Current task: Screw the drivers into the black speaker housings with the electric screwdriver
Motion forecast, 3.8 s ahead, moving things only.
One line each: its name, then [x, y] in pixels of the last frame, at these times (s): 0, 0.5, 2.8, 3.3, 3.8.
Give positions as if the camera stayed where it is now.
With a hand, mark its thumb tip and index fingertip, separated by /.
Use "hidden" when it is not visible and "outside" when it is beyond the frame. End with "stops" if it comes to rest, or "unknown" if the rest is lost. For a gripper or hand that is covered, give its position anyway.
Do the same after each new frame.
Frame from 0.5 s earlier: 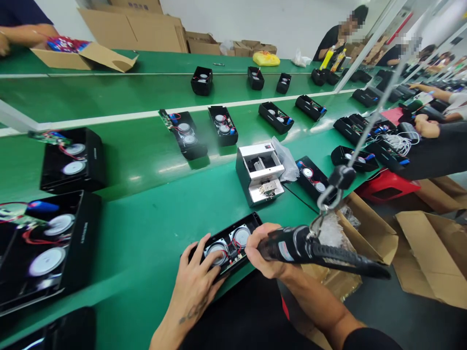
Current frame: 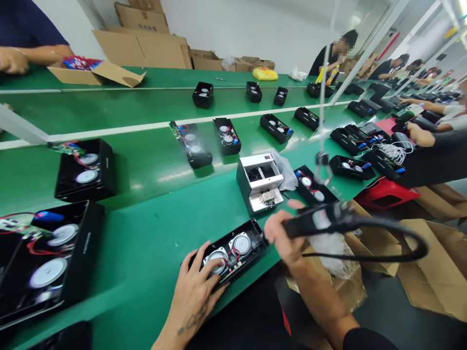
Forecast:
black electric screwdriver: [310, 222] [279, 176] hidden [251, 282] [327, 226]
left hand: [228, 277]/[224, 278] [231, 268]/[225, 270] [231, 269]/[233, 263] [227, 267]/[236, 259] [229, 272]/[224, 274]
right hand: [270, 219]/[279, 208] [261, 189]/[270, 180] unknown

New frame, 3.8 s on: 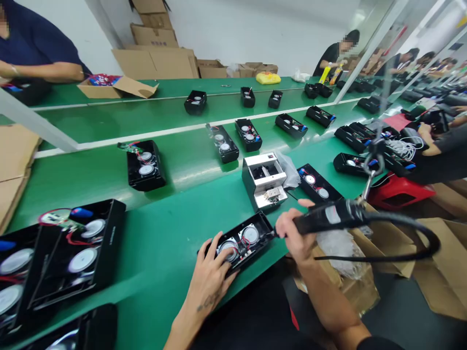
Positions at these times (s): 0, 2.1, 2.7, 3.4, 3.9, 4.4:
black electric screwdriver: [325, 218] [285, 190] stops
black speaker housing with two drivers: [239, 244] hidden [185, 148] stops
black speaker housing with two drivers: [223, 144] [199, 148] [205, 277] [225, 261] [217, 256] [219, 253]
left hand: [236, 265]/[231, 268] [208, 181]/[206, 174] [226, 298]/[226, 292] [200, 277]/[209, 271] [210, 273]/[213, 269] [212, 275]/[221, 263]
right hand: [277, 220]/[286, 205] [261, 226]/[248, 220] [227, 253]/[214, 253] [255, 196]/[246, 183] [228, 266]/[221, 272] [234, 262]/[225, 270]

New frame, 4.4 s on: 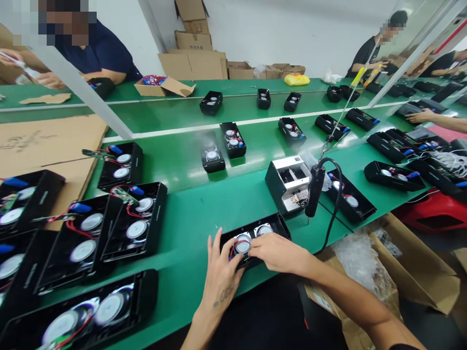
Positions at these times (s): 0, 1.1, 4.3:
black electric screwdriver: [314, 191] [314, 191] [305, 228]
black speaker housing with two drivers: [253, 239] [258, 226] [253, 237]
left hand: [237, 260]/[246, 251] [248, 249]/[243, 244] [251, 258]/[249, 254]

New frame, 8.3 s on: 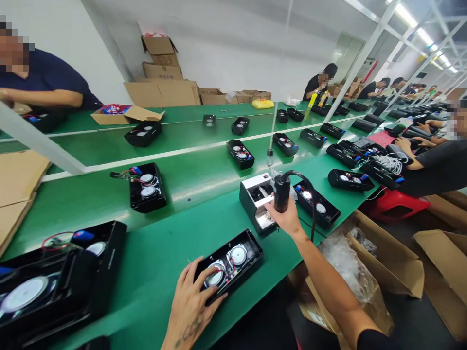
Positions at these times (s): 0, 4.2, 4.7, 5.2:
black electric screwdriver: [282, 193] hidden hidden [301, 247]
left hand: [222, 286]/[219, 290] [224, 289]/[227, 283] [223, 289]/[229, 278] [216, 296]/[213, 296]

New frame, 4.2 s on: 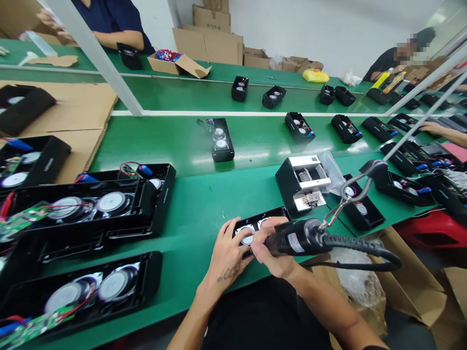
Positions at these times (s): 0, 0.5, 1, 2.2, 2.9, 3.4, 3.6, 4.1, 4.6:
black electric screwdriver: hidden hidden [374, 240] [344, 177] [337, 223] [338, 222] [355, 219] [356, 228] [353, 226]
black speaker housing with two drivers: [257, 231] [258, 231] [260, 234] [268, 231] [261, 231] [261, 231] [267, 230] [270, 230] [262, 231]
left hand: [252, 249]/[255, 245] [251, 248]/[258, 242] [245, 252]/[242, 251] [275, 240]/[267, 240] [273, 240]/[266, 243] [274, 241]/[266, 242] [274, 242]/[273, 233] [275, 240]/[273, 243] [270, 241]/[270, 233]

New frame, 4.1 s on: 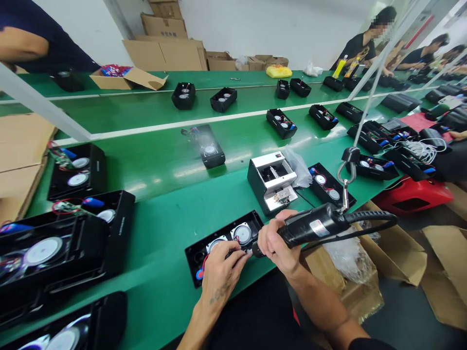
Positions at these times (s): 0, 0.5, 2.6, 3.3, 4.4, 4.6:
black electric screwdriver: [308, 227] [307, 224] [314, 163] hidden [298, 188] [298, 188]
black speaker housing with two drivers: [225, 247] [225, 246] [198, 208] [189, 151] stops
black speaker housing with two drivers: [209, 146] [209, 146] [209, 146] [234, 131] [240, 301] [234, 296]
left hand: [246, 251]/[245, 254] [246, 251]/[244, 242] [189, 243]/[189, 238] [237, 154]/[233, 148] [201, 284]/[206, 273] [200, 268]/[202, 255]
right hand: [269, 232]/[277, 220] [272, 226]/[280, 217] [294, 162]/[298, 167] unknown

